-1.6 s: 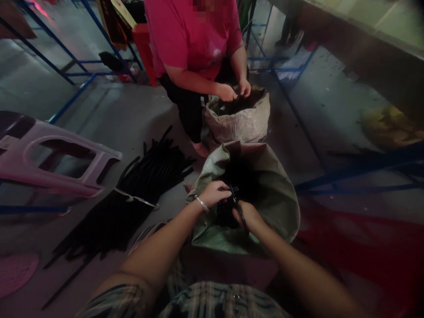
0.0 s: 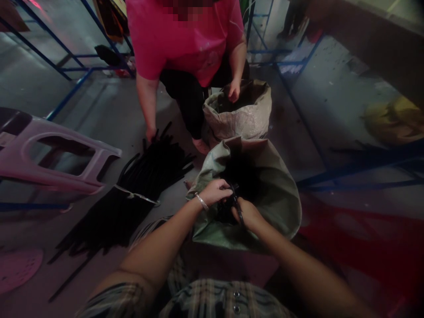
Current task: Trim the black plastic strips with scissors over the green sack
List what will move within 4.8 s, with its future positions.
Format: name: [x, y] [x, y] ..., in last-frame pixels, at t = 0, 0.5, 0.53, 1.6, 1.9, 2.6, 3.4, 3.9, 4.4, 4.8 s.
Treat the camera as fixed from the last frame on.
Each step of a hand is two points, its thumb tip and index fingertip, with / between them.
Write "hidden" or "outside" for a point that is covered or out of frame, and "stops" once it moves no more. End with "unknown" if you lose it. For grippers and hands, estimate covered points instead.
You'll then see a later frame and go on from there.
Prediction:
left hand: [233, 193]/[230, 191] [231, 192]/[228, 190] [230, 192]/[228, 190] [228, 185]/[227, 186] [232, 191]/[232, 190] [228, 190]/[226, 191] [229, 186]/[227, 187] [231, 192]/[231, 192] [228, 190]/[227, 190] [226, 187]/[226, 190]

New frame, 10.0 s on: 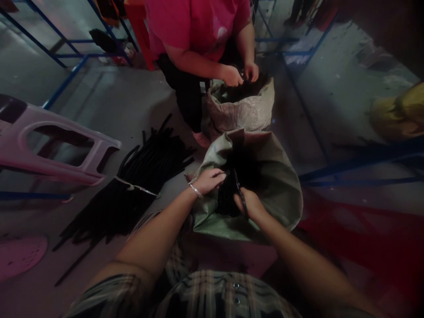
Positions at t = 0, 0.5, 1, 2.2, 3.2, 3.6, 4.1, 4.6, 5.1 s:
left hand: [226, 176]/[226, 179] [230, 184]/[230, 184] [229, 180]/[226, 185] [229, 183]/[228, 186] [228, 178]/[226, 180] [228, 181]/[227, 177] [230, 184]/[229, 183] [228, 177]/[224, 182] [227, 178]/[227, 176]

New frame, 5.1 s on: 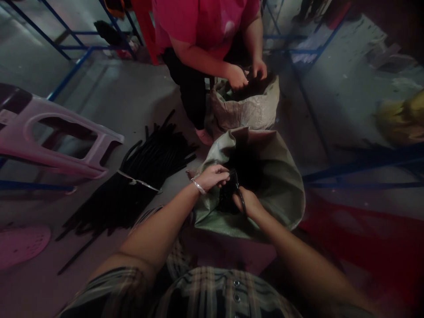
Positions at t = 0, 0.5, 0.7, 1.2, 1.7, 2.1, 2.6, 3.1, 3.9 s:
left hand: [230, 175]/[229, 174] [234, 180]/[233, 180] [234, 178]/[231, 180] [230, 178]/[228, 177] [233, 174]/[227, 175] [234, 180]/[229, 180] [232, 177]/[228, 179] [230, 174]/[228, 177] [224, 171]/[220, 179]
right hand: [235, 195]/[235, 195] [234, 197]/[234, 195] [234, 196]/[235, 197] [234, 195]/[234, 200] [232, 195]/[232, 197] [232, 197]/[231, 197] [232, 197]/[232, 201] [232, 194]/[234, 200] [228, 200]/[235, 199]

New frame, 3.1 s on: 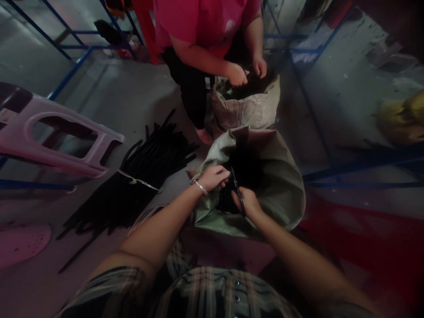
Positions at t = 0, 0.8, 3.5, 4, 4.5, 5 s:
black-handled scissors: [238, 190] [236, 193] hidden [237, 190] [249, 189] [255, 181]
black plastic strip: [230, 174] [223, 169] hidden hidden hidden hidden
black plastic strip: hidden hidden [157, 173] [150, 143] [206, 172] [234, 168]
left hand: [230, 173]/[228, 177] [224, 170]/[221, 178] [162, 171]/[160, 170] [167, 166]/[166, 155] [220, 185]/[218, 175] [230, 177]/[232, 171]

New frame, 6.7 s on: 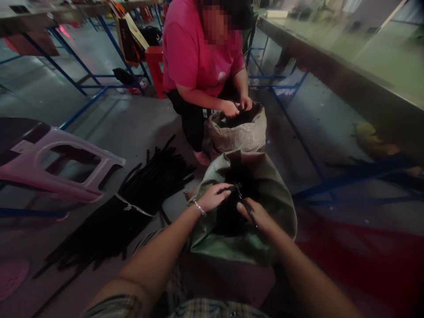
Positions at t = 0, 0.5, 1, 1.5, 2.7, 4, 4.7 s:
black-handled scissors: [244, 203] [243, 204] [243, 207] [240, 207] [238, 208] [237, 212] [236, 212]
left hand: [231, 192]/[234, 187] [230, 194]/[234, 189] [230, 195]/[234, 192] [231, 194]/[233, 193] [230, 196]/[231, 196] [231, 196]/[229, 198] [230, 196]/[228, 199]
right hand: [238, 206]/[240, 208] [237, 206]/[240, 209] [238, 208]/[241, 214] [235, 209]/[238, 216] [235, 215]/[237, 220] [235, 216]/[235, 219] [232, 217]/[234, 222]

